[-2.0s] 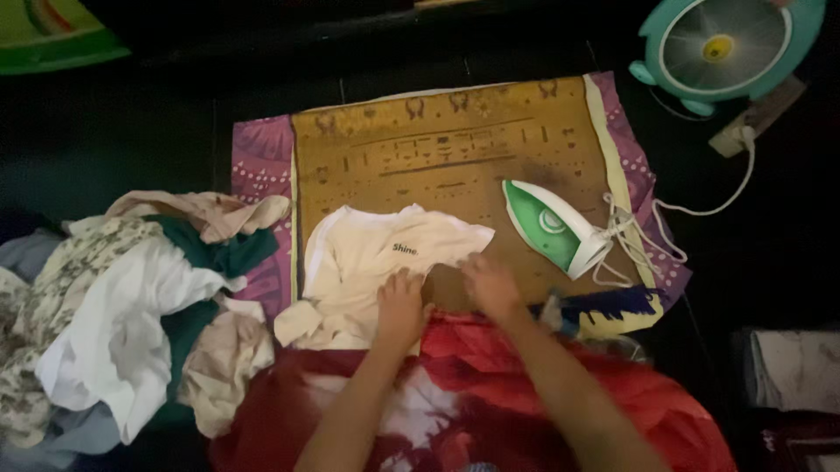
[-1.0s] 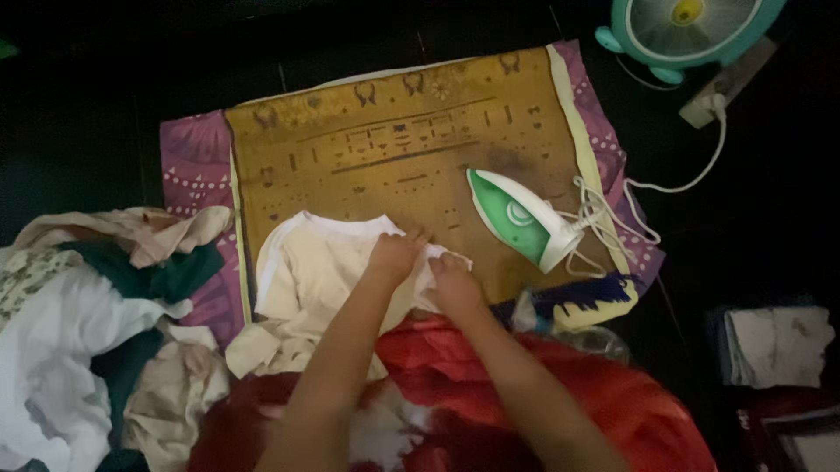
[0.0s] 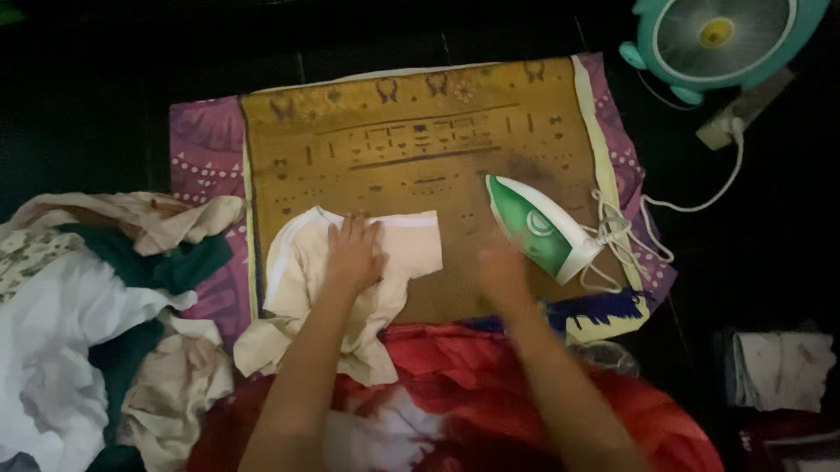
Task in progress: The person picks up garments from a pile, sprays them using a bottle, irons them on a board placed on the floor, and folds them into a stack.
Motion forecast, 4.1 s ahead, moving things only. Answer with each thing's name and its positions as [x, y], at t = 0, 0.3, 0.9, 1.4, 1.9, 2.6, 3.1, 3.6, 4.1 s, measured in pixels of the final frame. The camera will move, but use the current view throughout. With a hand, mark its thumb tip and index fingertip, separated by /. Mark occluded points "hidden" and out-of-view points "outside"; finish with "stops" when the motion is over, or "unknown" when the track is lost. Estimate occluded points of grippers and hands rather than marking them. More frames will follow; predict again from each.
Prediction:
cream "Shine" T-shirt: [352, 288] [357, 288] [359, 293] [357, 287] [352, 292] [361, 111] [386, 212] [384, 212] [373, 210]
green and white iron: [542, 229] [530, 235] [425, 272] [423, 251] [469, 244] [507, 244] [507, 244] [479, 251] [425, 282]
left hand: [384, 256]/[374, 223] [366, 232]/[369, 221] [355, 227]/[350, 227] [357, 230]/[345, 223] [361, 241]/[363, 242] [295, 69]/[295, 54] [361, 295]/[364, 287] [372, 298]/[376, 286] [355, 296]/[355, 291]
right hand: [458, 267]/[470, 252] [517, 219]/[535, 212] [409, 263]/[409, 229] [412, 236]/[418, 219] [463, 227]/[474, 207] [475, 61]/outside [459, 291]/[440, 281] [465, 233]/[485, 231] [409, 280]/[422, 260]

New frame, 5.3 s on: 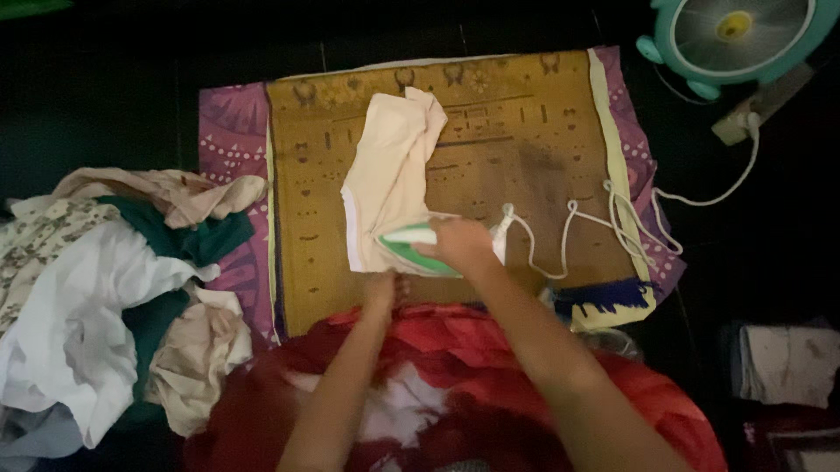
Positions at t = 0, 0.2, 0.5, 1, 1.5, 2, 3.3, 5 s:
cream "Shine" T-shirt: [391, 190] [393, 189] [398, 195] [399, 275] [421, 273] [412, 257] [381, 279] [415, 179]
green and white iron: [436, 248] [464, 243] [559, 227] [581, 226] stops
left hand: [394, 271]/[403, 276] [406, 266]/[413, 271] [416, 257]/[419, 257] [353, 280]/[372, 264] [350, 234]/[348, 225] [413, 305]/[418, 305] [300, 270]/[304, 266] [336, 264]/[316, 249]
right hand: [414, 248]/[434, 230] [444, 245]/[464, 230] [526, 213]/[533, 186] [453, 256]/[458, 252] [470, 227]/[479, 208] [445, 307]/[435, 288] [468, 272]/[467, 271] [493, 244]/[497, 236]

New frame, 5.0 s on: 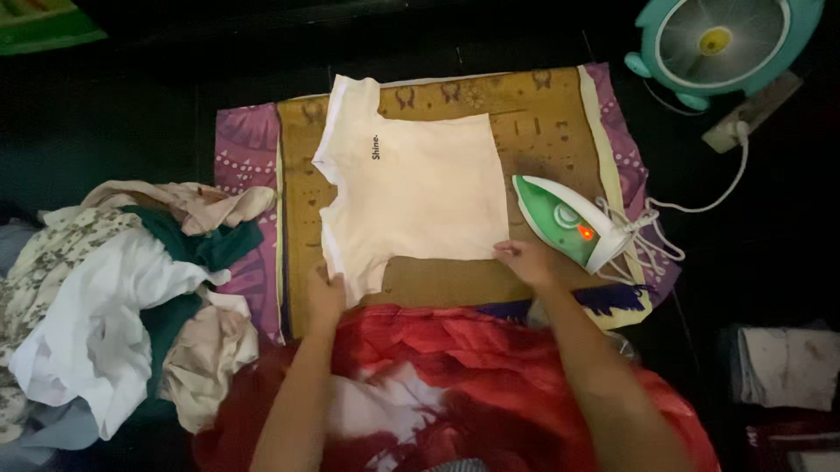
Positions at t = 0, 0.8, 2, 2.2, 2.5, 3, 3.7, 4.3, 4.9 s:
cream "Shine" T-shirt: [413, 190] [418, 224] [399, 217] [405, 214] [408, 218] [405, 212] [395, 205] [409, 207] [407, 205]
green and white iron: [570, 224] [570, 224] [491, 265] [447, 269] [420, 270] [385, 257] [410, 255] [381, 237] [379, 233]
left hand: [339, 272]/[320, 258] [335, 305]/[327, 303] [326, 256]/[320, 266] [333, 265]/[324, 269] [333, 277]/[326, 275] [327, 276]/[323, 278] [326, 252]/[312, 255] [338, 201]/[330, 199] [330, 195]/[321, 205]
right hand: [490, 251]/[494, 244] [543, 245]/[548, 246] [477, 281]/[500, 261] [429, 284]/[444, 263] [404, 293]/[426, 275] [366, 267]/[392, 254] [401, 247]/[413, 236] [375, 226]/[386, 208] [374, 226]/[385, 209]

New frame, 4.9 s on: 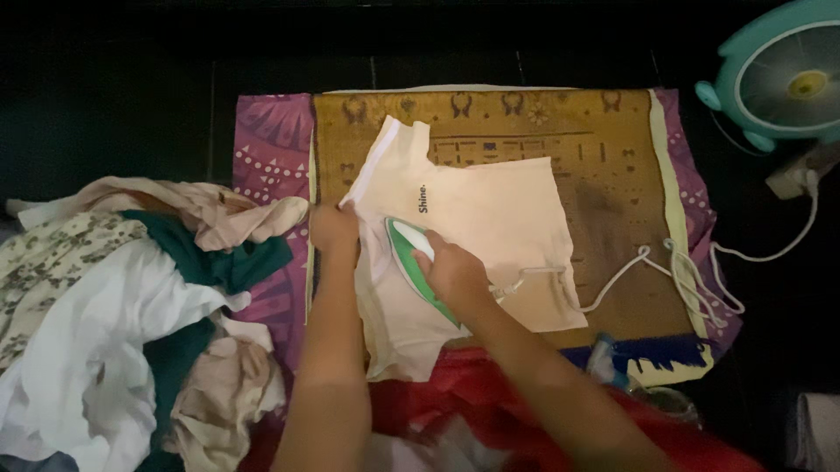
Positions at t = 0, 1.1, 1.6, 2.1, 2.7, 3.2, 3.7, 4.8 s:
green and white iron: [428, 269] [404, 259] [594, 267] [493, 256] [503, 286] [458, 222] [474, 204] [520, 311]
left hand: [353, 202]/[341, 211] [355, 261]/[348, 260] [413, 278]/[392, 248] [407, 283]/[387, 252] [400, 282]/[384, 252] [408, 282]/[388, 252] [410, 288]/[389, 254] [400, 286]/[384, 256]
right hand: [416, 254]/[427, 234] [387, 233]/[399, 213] [591, 238]/[614, 257] [471, 262]/[493, 247] [486, 297]/[503, 276] [432, 219]/[457, 204] [451, 199]/[477, 186] [515, 343]/[523, 314]

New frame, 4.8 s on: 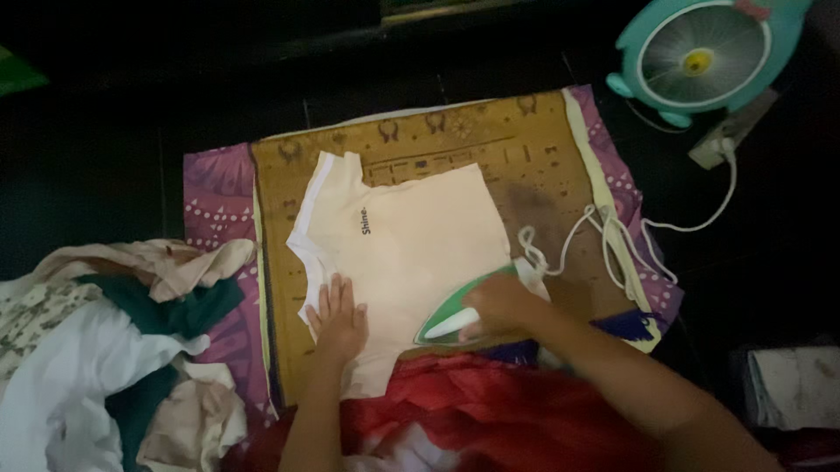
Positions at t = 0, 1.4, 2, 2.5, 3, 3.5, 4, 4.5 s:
cream "Shine" T-shirt: [404, 262] [414, 301] [404, 309] [397, 308] [415, 301] [423, 295] [428, 309] [409, 290]
green and white iron: [472, 312] [573, 247] [403, 271] [356, 264] [480, 264] [464, 235] [537, 221] [563, 222]
left hand: [363, 305]/[346, 279] [376, 384]/[368, 383] [313, 278]/[298, 281] [312, 283]/[304, 294] [373, 249]/[386, 223] [372, 228]/[372, 223] [337, 267]/[325, 252] [311, 218]/[297, 205]
right hand: [468, 342]/[475, 314] [509, 301]/[510, 281] [380, 268]/[395, 251] [340, 260]/[367, 246] [466, 268]/[489, 246] [448, 244]/[471, 227] [523, 209]/[549, 215] [482, 225]/[493, 221]

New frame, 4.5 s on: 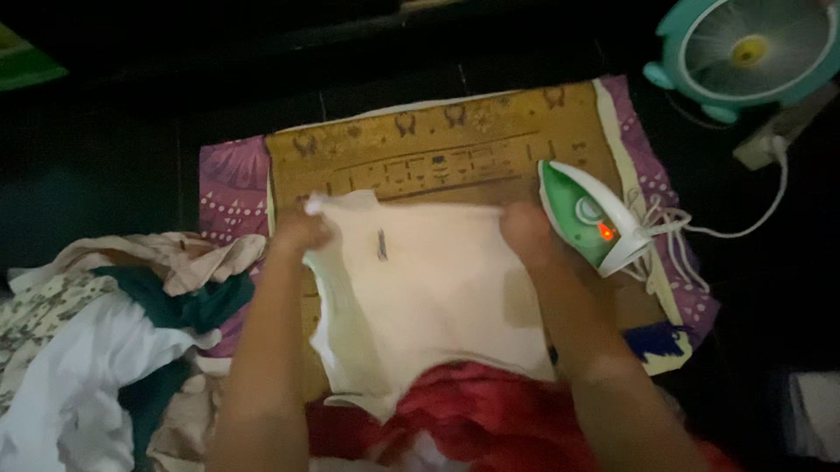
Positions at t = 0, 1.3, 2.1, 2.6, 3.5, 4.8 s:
cream "Shine" T-shirt: [423, 291] [419, 239] [426, 244] [420, 242] [423, 244] [427, 259]
green and white iron: [591, 219] [591, 219] [591, 219] [591, 219] [591, 219] [548, 232]
clear spray bottle: hidden [564, 354] [508, 340] [496, 357] [522, 387] [547, 374]
left hand: [328, 216]/[316, 203] [363, 346]/[358, 342] [368, 338]/[363, 337] [343, 327]/[332, 333] [345, 328]/[334, 334] [337, 326]/[332, 339]
right hand: [501, 226]/[512, 222] [556, 344]/[551, 334] [483, 328]/[482, 307] [477, 353]/[477, 328] [503, 392]/[488, 347] [549, 227]/[575, 225]

